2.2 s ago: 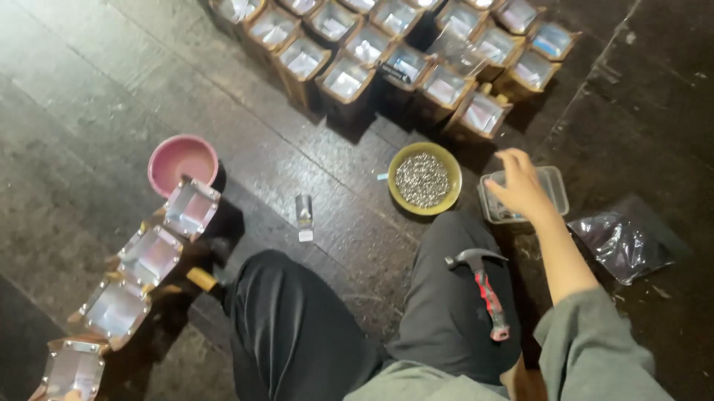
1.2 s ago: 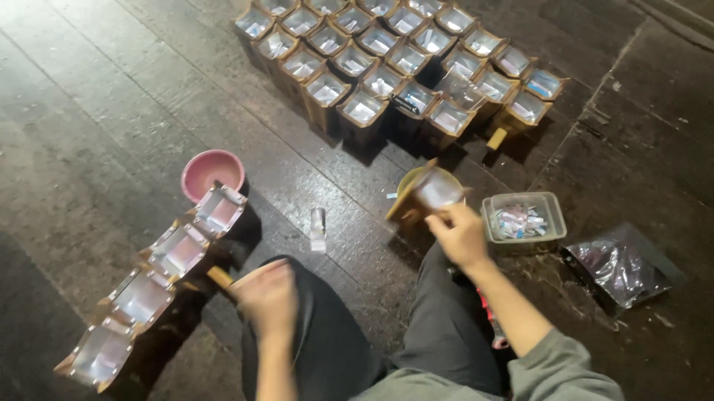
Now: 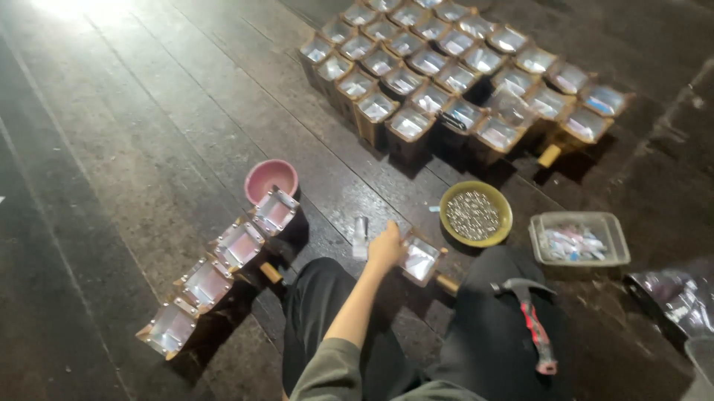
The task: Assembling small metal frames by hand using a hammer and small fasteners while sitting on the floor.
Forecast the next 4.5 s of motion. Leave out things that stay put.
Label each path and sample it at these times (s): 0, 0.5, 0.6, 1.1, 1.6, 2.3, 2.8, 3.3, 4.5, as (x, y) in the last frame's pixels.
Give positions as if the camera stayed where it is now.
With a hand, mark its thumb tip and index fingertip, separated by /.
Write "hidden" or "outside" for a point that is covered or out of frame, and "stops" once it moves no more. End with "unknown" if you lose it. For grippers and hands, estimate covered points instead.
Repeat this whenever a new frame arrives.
wooden box with metal liner and peg handle: (419, 261) (412, 265) (407, 267) (407, 267) (409, 258) (406, 260) (408, 261) (411, 262) (397, 262)
left hand: (402, 246)/(393, 234) (407, 242)/(392, 233) (386, 247)/(380, 243) (364, 272)/(352, 275) (399, 284)/(386, 281) (408, 281)/(393, 279) (410, 281)/(395, 279) (412, 282)/(396, 279) (409, 249)/(411, 246)

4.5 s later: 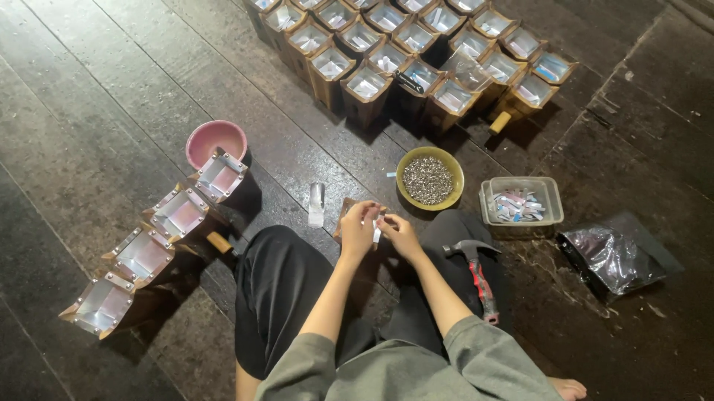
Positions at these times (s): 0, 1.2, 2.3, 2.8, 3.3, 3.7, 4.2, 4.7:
claw hammer with red handle: (477, 276) (480, 276) (415, 234) (489, 282) (478, 262) stops
left hand: (376, 209)/(378, 207) (383, 216)/(383, 209) (385, 219)/(387, 216) (379, 222)/(381, 208) (379, 228)/(367, 209) (377, 223)/(363, 206) stops
right hand: (377, 222)/(380, 217) (479, 305)/(483, 295) (422, 260)/(427, 232) (490, 302)/(489, 281) (447, 270)/(456, 244) (382, 205)/(380, 207) (389, 196)/(384, 200) (454, 182)/(452, 174)

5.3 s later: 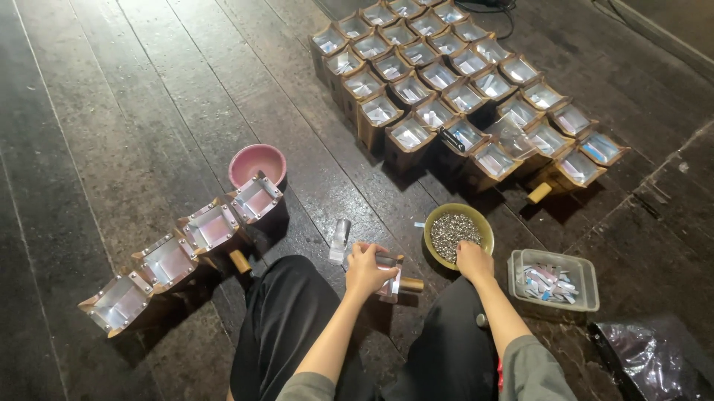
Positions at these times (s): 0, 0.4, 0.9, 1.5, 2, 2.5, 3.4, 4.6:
claw hammer with red handle: (495, 351) (495, 351) (495, 351) (495, 351) (495, 351) (503, 347) (429, 281) (421, 297)
right hand: (459, 250)/(460, 253) (462, 244)/(460, 239) (404, 258)/(401, 256) (404, 257)/(405, 265) (403, 256)/(407, 264) (511, 337)/(528, 347) (423, 306)/(433, 275) (416, 321)/(424, 295)

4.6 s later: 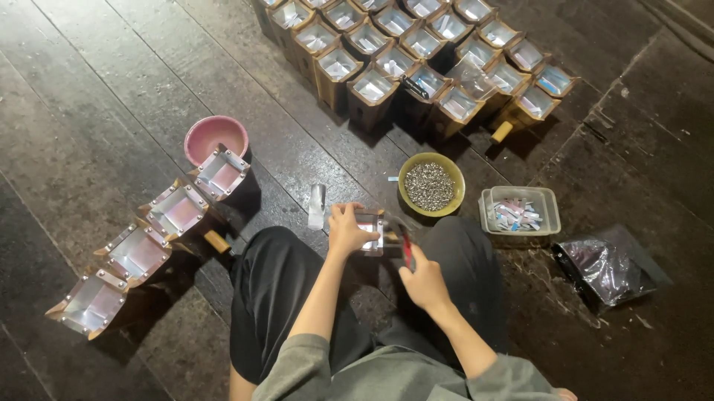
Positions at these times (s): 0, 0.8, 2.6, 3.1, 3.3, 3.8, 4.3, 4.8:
claw hammer with red handle: (405, 247) (485, 297) hidden hidden hidden (488, 295) stops
left hand: (381, 239)/(359, 212) (355, 212)/(356, 209) (359, 230)/(349, 220) (357, 236)/(348, 218) (358, 238)/(351, 221) (356, 243)/(351, 226) (362, 241)/(357, 236) (416, 305)/(422, 298)
right hand: (403, 273)/(407, 247) (479, 314)/(484, 308) unknown

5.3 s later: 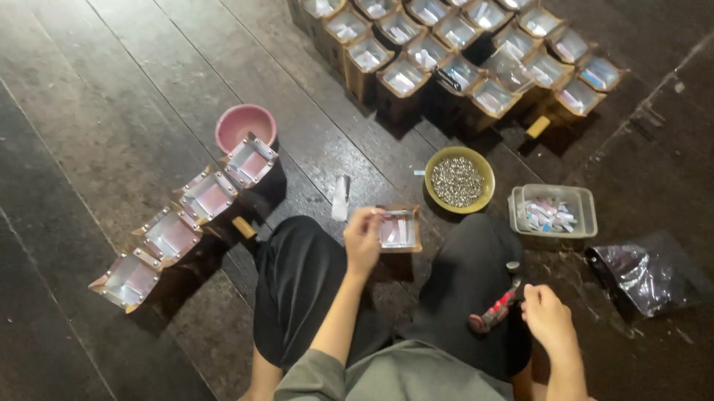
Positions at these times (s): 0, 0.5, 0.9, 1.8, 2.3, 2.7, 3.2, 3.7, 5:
claw hammer with red handle: (502, 301) (507, 310) (512, 297) (418, 230) (469, 247) (517, 305) (510, 297) stops
left hand: (379, 218)/(382, 213) (376, 219)/(377, 213) (379, 219)/(378, 212) (385, 224)/(385, 216) (382, 226)/(385, 213) (389, 226)/(393, 211) (392, 221)/(395, 217) (382, 217)/(389, 219) (395, 235)/(378, 228)
right hand: (531, 290)/(526, 300) (502, 309)/(503, 318) (511, 313)/(510, 293) (420, 262)/(424, 224) (467, 278)/(477, 250) (515, 324)/(511, 319) (485, 227)/(482, 218) (463, 204)/(465, 206) (391, 223)/(395, 230)

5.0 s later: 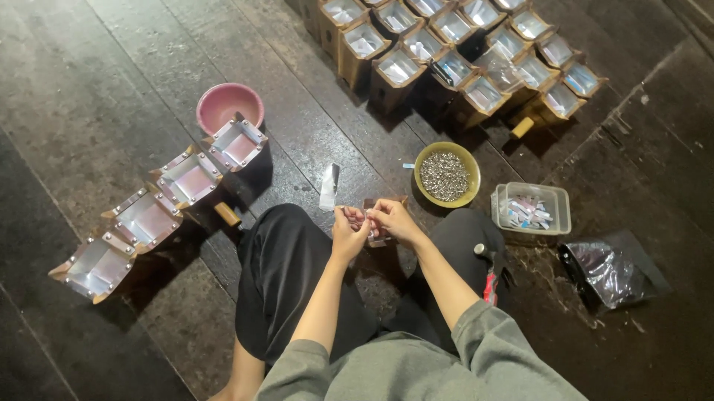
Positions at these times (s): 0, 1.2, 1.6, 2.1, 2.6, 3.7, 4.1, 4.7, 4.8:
wooden box with metal liner and peg handle: (382, 223) (391, 223) (387, 223) (385, 221) (385, 222) (367, 221) (367, 219) stops
claw hammer with red handle: (491, 282) (430, 246) (392, 231) (387, 227) (401, 236) hidden hidden (463, 283) (463, 283)
left hand: (370, 222)/(354, 214) (373, 222)/(353, 212) (371, 223)/(349, 213) (391, 247)/(360, 218) (390, 250)/(363, 215) (368, 216)/(367, 209) stops
right hand: (368, 210)/(371, 217) (419, 267)/(427, 241) (395, 251)/(391, 226) (391, 251)/(388, 228) (400, 260)/(402, 240) unknown

